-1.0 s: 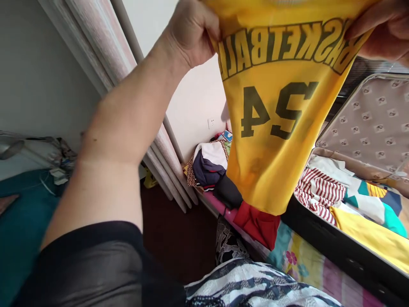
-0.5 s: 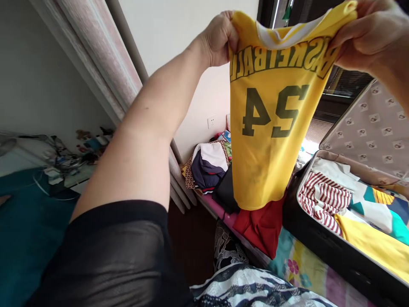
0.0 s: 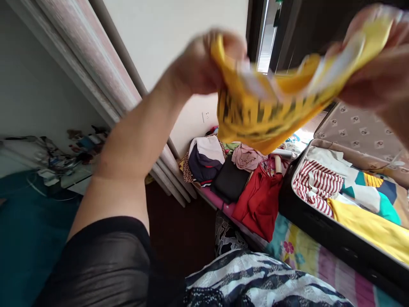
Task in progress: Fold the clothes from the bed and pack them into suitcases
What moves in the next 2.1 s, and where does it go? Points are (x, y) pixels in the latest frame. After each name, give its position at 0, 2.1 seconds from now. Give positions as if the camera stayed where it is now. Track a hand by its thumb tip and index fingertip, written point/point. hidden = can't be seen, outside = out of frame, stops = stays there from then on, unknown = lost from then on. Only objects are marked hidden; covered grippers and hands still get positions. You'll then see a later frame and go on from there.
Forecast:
yellow basketball jersey: (278, 101) (251, 184)
left hand: (233, 59)/(223, 68) (232, 181)/(227, 181)

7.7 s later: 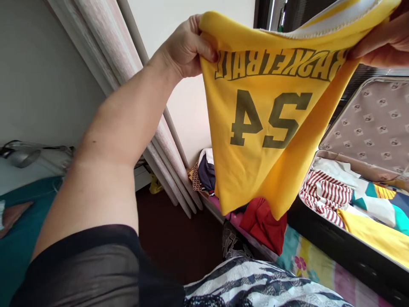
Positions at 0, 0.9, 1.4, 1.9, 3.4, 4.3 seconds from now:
yellow basketball jersey: (272, 107) (272, 116) (261, 218) (260, 219) (258, 194) (257, 205)

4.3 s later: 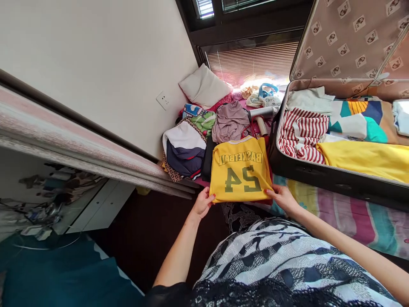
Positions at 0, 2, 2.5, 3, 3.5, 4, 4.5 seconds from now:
yellow basketball jersey: (241, 171) (237, 174) (238, 174) (240, 176) (239, 173) outside outside
left hand: (218, 194)/(213, 191) (211, 137)/(209, 137) (217, 173)/(211, 176) (222, 170)/(220, 171) (205, 159)/(206, 157) (341, 91)/(341, 87) (336, 159)/(337, 151)

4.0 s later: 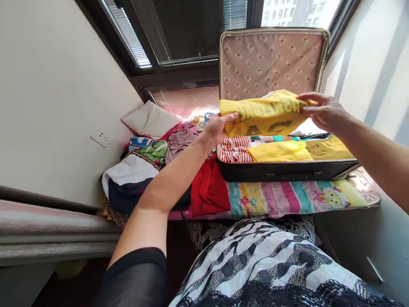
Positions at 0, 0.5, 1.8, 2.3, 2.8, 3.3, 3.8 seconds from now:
yellow basketball jersey: (263, 115) (279, 152) (285, 154) (276, 153) stops
red garment: (209, 188) (209, 188) (209, 188) (209, 188) (213, 181) stops
left hand: (236, 116)/(237, 113) (259, 157)/(258, 152) (270, 161)/(275, 161) (199, 196)/(195, 190) (209, 191)/(202, 186) (213, 195)/(204, 186) (215, 190)/(208, 183)
right hand: (298, 114)/(293, 101) (303, 156)/(301, 152) unknown

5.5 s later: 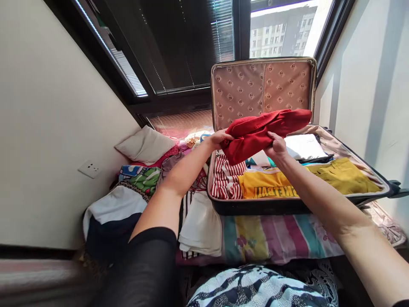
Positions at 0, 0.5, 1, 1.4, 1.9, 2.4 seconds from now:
red garment: (262, 134) (264, 145) (265, 144) (261, 142) (262, 146) (266, 149)
right hand: (265, 133)/(266, 129) (280, 149)/(282, 150) unknown

